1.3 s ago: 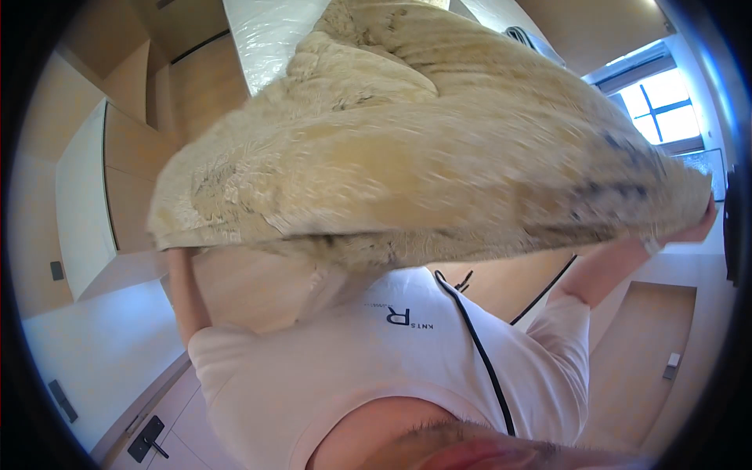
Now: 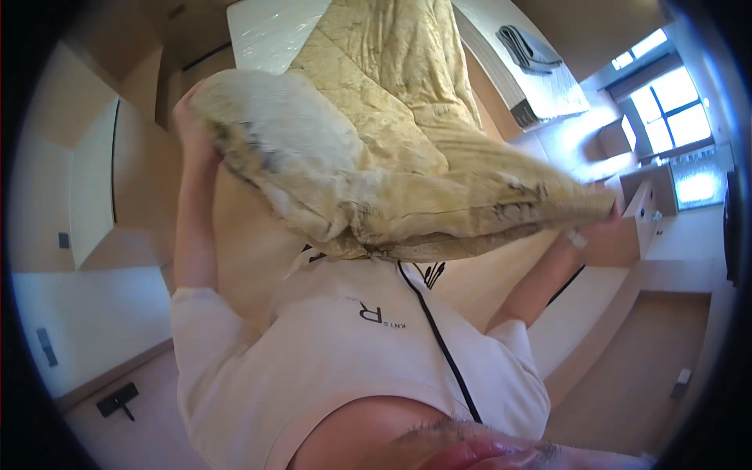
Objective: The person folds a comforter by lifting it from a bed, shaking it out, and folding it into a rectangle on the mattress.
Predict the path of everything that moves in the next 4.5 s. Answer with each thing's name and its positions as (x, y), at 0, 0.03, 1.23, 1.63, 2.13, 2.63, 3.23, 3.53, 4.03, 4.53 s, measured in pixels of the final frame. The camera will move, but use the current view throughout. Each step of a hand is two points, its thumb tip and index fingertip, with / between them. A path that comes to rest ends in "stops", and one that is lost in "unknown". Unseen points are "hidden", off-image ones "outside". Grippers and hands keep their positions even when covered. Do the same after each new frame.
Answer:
beige patterned comforter: (388, 147) (396, 153) (354, 210) (327, 212) (433, 185) (438, 165) (348, 88) (367, 63) (420, 13) (406, 7)
left hand: (216, 99)/(221, 96) (245, 77)/(248, 77) (340, 206)/(305, 175) (317, 201)/(317, 191) (369, 250)/(368, 236) (362, 247)/(361, 238) (339, 179)/(334, 170) (335, 159)/(330, 153) (361, 44)/(367, 51) (356, 86)/(353, 66)
right hand: (613, 210)/(603, 196) (617, 198)/(605, 182) (346, 110)/(347, 111) (328, 130)/(329, 127) (506, 256)/(497, 235) (494, 269)/(486, 248) (494, 202)/(484, 188) (477, 175)/(472, 171) (470, 53)/(460, 55) (405, 62)/(411, 52)

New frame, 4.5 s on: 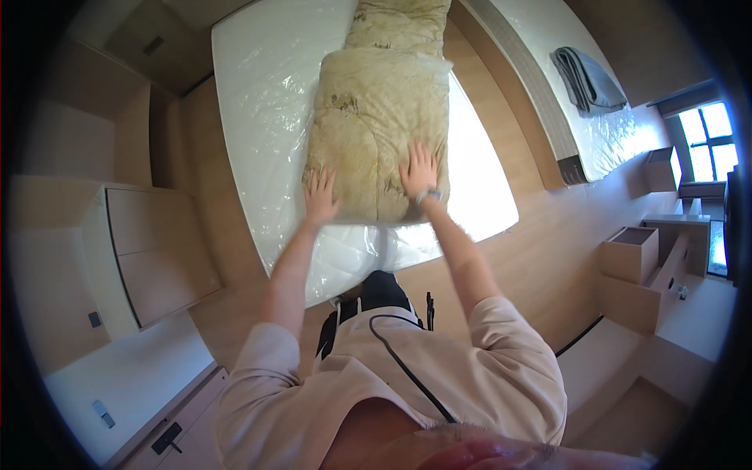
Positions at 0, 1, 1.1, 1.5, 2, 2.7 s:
beige patterned comforter: (381, 123) (336, 210) stops
left hand: (339, 198)/(333, 170) (329, 304)/(329, 303) (324, 317)/(325, 318) (294, 315)/(297, 318) (308, 332)/(310, 334) (312, 270)/(316, 274)
right hand: (404, 164)/(414, 143) (412, 318)/(415, 318) (416, 327)/(419, 327) (410, 319)/(414, 324) (407, 311)/(411, 317) (423, 282)/(424, 284)

